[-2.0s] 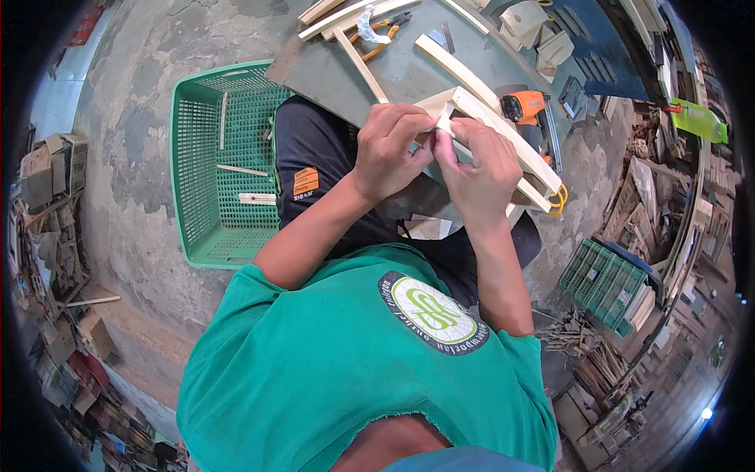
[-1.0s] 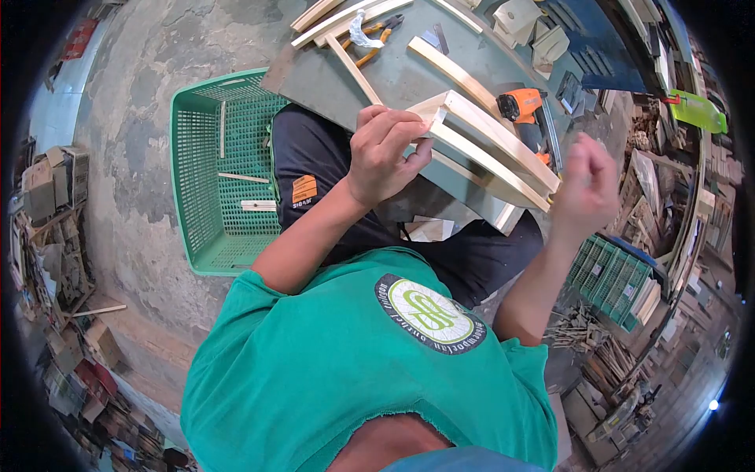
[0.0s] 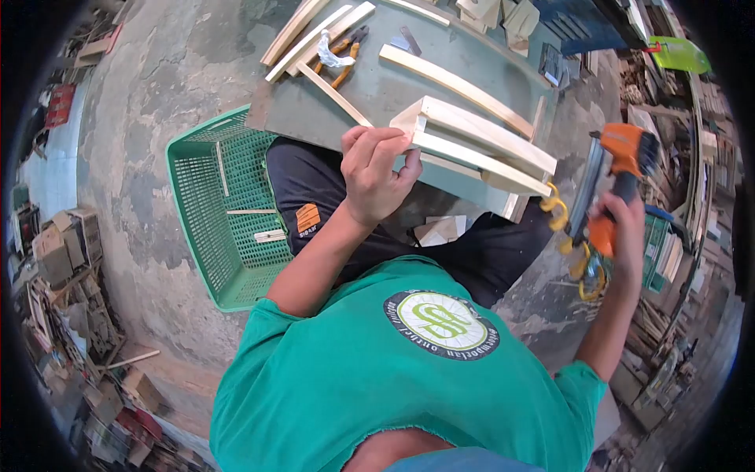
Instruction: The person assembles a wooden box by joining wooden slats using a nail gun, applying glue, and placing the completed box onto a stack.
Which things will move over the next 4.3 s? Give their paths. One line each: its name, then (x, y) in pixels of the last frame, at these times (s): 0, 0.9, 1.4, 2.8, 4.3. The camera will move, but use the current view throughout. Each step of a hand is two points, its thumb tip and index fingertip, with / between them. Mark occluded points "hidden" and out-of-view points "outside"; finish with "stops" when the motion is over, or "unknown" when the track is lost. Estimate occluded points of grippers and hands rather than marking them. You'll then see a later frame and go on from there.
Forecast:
wooden box: (474, 147) (428, 124) (426, 122) (511, 148) (484, 123)
orange nail gun: (617, 177) (458, 209) (445, 206) (525, 90) (519, 86)
small white glue bag: (329, 54) (329, 54) (329, 54) (329, 54) (326, 39)
left hand: (410, 148)/(409, 141) (414, 149)/(411, 143) (414, 151)/(411, 143) (473, 157)/(512, 127) (338, 52)/(336, 52)
right hand: (608, 194)/(609, 188) (485, 229)/(449, 261) (481, 221)/(437, 264) (517, 106)/(531, 87) (522, 163)/(546, 122)

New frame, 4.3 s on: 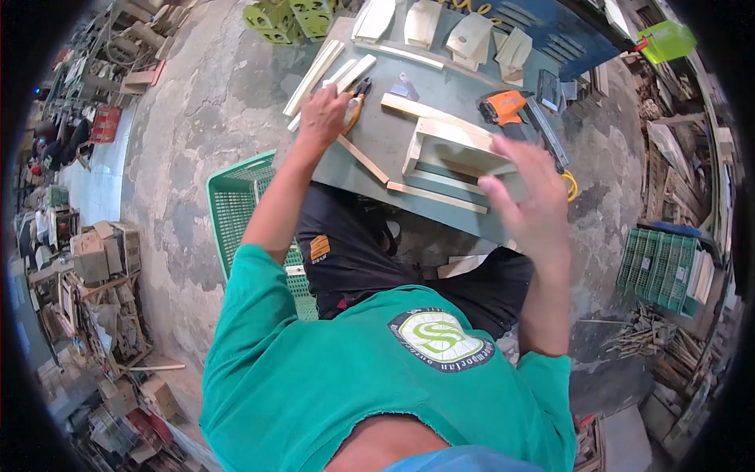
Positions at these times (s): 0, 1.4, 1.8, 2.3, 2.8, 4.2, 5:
small white glue bag: (334, 92) (432, 180) (413, 218) (431, 188) (448, 171) (461, 207) (440, 172)
left hand: (344, 104)/(343, 103) (316, 187)/(313, 185) (382, 218)/(395, 196) (370, 200)/(370, 189) (307, 178)/(304, 180) stops
right hand: (481, 183)/(495, 140) (437, 165)/(440, 147) (434, 196)/(443, 174) (428, 202)/(434, 185) (445, 160)/(445, 151) (463, 183)/(466, 177) (425, 158)/(429, 150)

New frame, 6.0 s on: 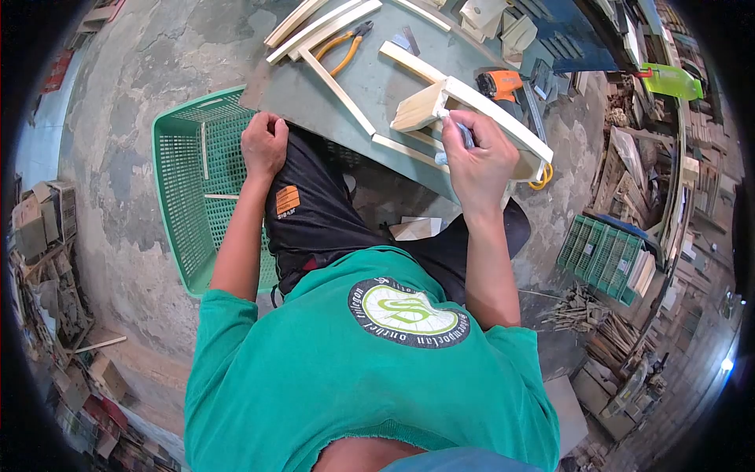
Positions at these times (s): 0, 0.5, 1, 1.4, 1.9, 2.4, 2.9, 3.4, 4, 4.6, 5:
small white glue bag: (454, 136) (521, 181) (535, 199) (535, 200) (448, 200) (403, 80) (437, 108) hidden hidden hidden hidden
thin wooden slat: (337, 91) (337, 91) (337, 91) (337, 91) (337, 91) (324, 133) (416, 193) (500, 141) (484, 134) stops
left hand: (280, 120)/(275, 123) (280, 120)/(276, 123) (281, 119)/(276, 122) (281, 119)/(276, 123) (331, 112)/(339, 100) (318, 140)/(318, 136) (419, 209)/(424, 193) (455, 98)/(454, 97) (445, 93)/(435, 96) (436, 103)/(423, 108) (435, 103)/(422, 111)
right hand: (449, 122)/(452, 116) (530, 158)/(536, 153) (543, 185)/(546, 183) (542, 187)/(546, 185) (457, 188)/(465, 185) (426, 102)/(446, 79) (494, 215)/(491, 201) (561, 186)/(558, 177) (544, 174)/(545, 169) stops

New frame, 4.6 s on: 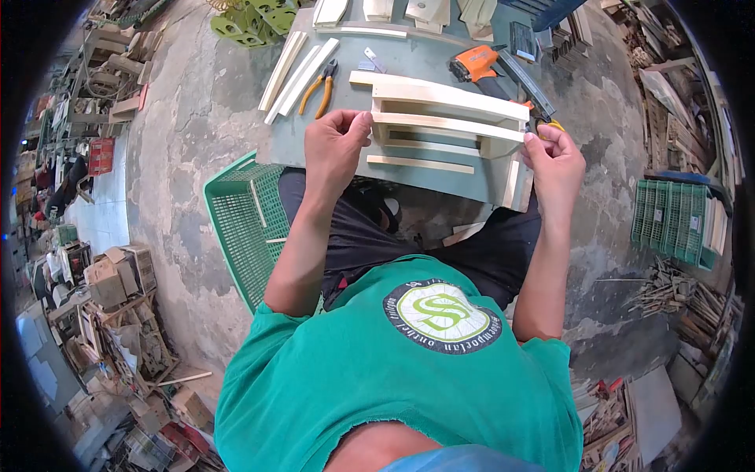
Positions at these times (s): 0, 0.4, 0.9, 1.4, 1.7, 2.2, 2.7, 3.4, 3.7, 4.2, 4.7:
orange nail gun: (491, 74) (491, 74) (491, 74) (491, 74) (491, 74) (491, 74) (491, 74) (491, 74) (491, 74) (495, 78) (515, 60)
left hand: (370, 112)/(370, 120) (371, 112)/(370, 124) (371, 113)/(364, 112) (374, 122)/(375, 112) (372, 122)/(373, 112) (397, 125)/(397, 99) (488, 136)/(498, 128) stops
right hand: (529, 133)/(534, 128) (529, 133)/(534, 130) (533, 138)/(535, 135) (526, 148)/(528, 137) (526, 147)/(528, 138) (526, 147)/(529, 139) (526, 148)/(528, 142) (528, 159)/(533, 141) (527, 159)/(532, 141) (499, 94)/(508, 77) (514, 79)/(521, 73)

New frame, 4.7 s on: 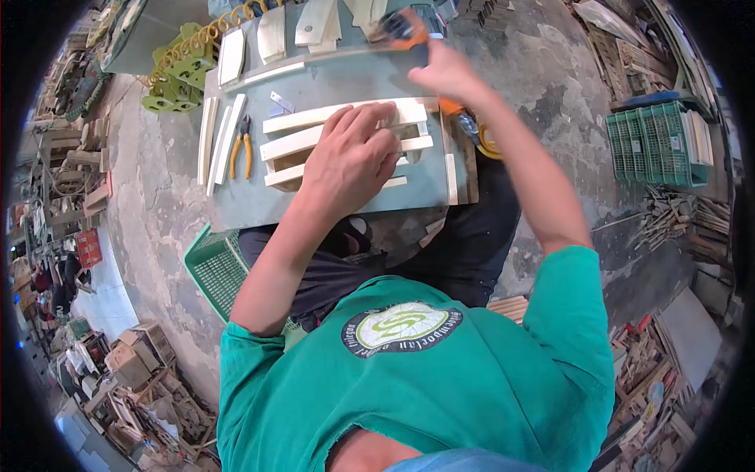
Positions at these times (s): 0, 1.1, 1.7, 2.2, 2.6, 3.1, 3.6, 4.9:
wooden box: (342, 142) (333, 154) (335, 150) (308, 160) (319, 154) (316, 154) (313, 152) (346, 146)
orange nail gun: (415, 47) (463, 180) (469, 175) (411, 70) (394, 82) (291, 130) (291, 130) (402, 85)
thin wooden slat: (347, 157) (342, 159) (344, 158) (315, 168) (326, 164) (323, 170) (327, 169) (346, 158)
left hand: (389, 154)/(387, 148) (389, 152)/(387, 139) (389, 154)/(387, 141) (326, 203)/(309, 191) (289, 192)/(265, 183) (289, 187)/(270, 183) (289, 188)/(272, 185) (286, 181)/(272, 182)
right hand: (414, 71)/(423, 60) (451, 204)/(466, 212) (452, 197)/(464, 202) (414, 92)/(421, 66) (414, 83)/(422, 66) (277, 191)/(266, 181) (277, 188)/(270, 182) (410, 112)/(411, 85)

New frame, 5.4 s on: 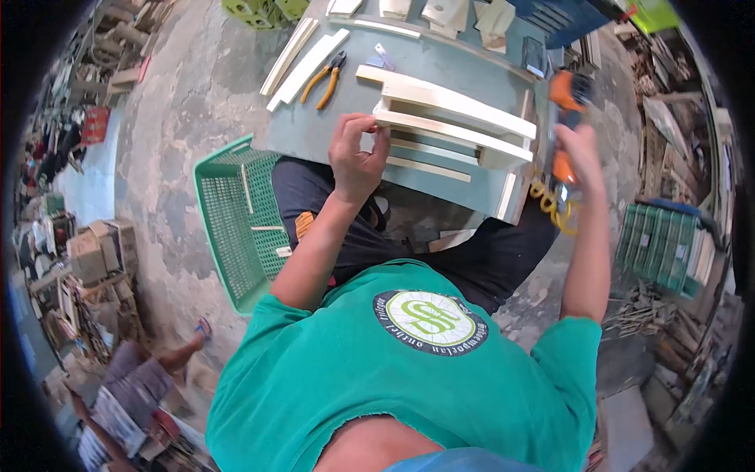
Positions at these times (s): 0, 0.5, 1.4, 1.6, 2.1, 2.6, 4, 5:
wooden box: (454, 120) (421, 121) (401, 108) (402, 107) (402, 108) (405, 111) (455, 123) (540, 246)
orange nail gun: (566, 118) (660, 243) (404, 139) (402, 140) (398, 137) (414, 135) (570, 145) (570, 145)
thin wooden slat: (455, 132) (440, 128) hidden hidden hidden hidden hidden hidden
left hand: (384, 126)/(375, 118) (372, 142)/(354, 122) (417, 124)/(384, 86) (418, 124)/(387, 88) (416, 126)/(387, 89) (417, 126)/(388, 89) (398, 128)/(387, 84) (503, 247)/(522, 157)
right hand: (554, 129)/(559, 133) (670, 277)/(653, 270) (359, 150)/(380, 180) (355, 148)/(373, 177) (346, 142)/(367, 175) (357, 139)/(374, 176) (544, 143)/(533, 116) (565, 282)/(578, 238)

